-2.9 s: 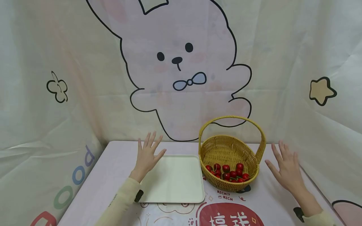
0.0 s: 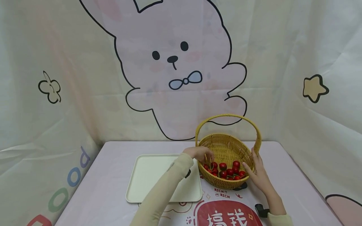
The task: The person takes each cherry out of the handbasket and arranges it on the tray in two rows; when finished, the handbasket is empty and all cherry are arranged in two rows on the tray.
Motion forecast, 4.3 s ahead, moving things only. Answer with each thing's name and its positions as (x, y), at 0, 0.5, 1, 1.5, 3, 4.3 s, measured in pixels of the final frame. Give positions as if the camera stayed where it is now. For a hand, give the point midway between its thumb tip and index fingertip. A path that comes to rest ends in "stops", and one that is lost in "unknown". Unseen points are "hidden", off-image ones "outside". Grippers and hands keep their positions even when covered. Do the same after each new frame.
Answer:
dark red cherry: (206, 167) (206, 167) (207, 167) (208, 168) (213, 161) (197, 156)
left hand: (210, 163) (210, 164) (210, 165) (211, 167) (218, 162) (201, 158)

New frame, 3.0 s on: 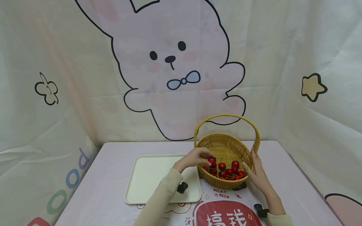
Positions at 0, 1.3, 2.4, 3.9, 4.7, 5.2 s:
dark red cherry: (212, 161) (195, 157) (185, 160) (187, 164) stops
left hand: (216, 162) (200, 159) (189, 161) (192, 168) stops

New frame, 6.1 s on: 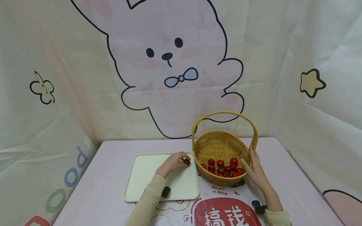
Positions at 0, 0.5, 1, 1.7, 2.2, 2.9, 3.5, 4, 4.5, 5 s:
left hand: (191, 164) (190, 165) (189, 164) (196, 161) (210, 163) (230, 166) (241, 167) (244, 170) stops

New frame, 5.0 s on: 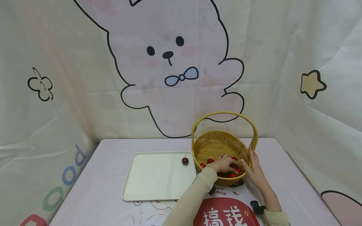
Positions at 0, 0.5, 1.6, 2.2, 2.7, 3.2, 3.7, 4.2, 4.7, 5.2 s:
red cherry: (239, 171) (239, 168) (231, 155) (224, 156) (212, 157) (204, 161) (192, 165) (188, 171) (186, 175) (187, 174)
left hand: (243, 172) (243, 168) (236, 156) (228, 157) (218, 158) (210, 163) (196, 167) (191, 172) (190, 176) (190, 177)

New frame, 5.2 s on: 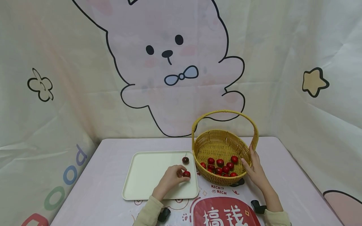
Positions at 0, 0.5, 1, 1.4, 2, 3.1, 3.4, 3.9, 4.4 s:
left hand: (190, 176) (190, 177) (190, 176) (190, 175) (205, 167) (239, 160) (242, 160) (243, 161) (241, 159)

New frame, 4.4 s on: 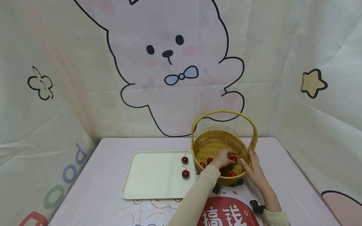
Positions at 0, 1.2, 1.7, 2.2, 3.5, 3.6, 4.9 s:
red cherry: (234, 159) (234, 159) (234, 159) (235, 155) (229, 152) (227, 152) (207, 154)
left hand: (240, 159) (239, 161) (239, 160) (240, 157) (235, 153) (233, 153) (209, 154)

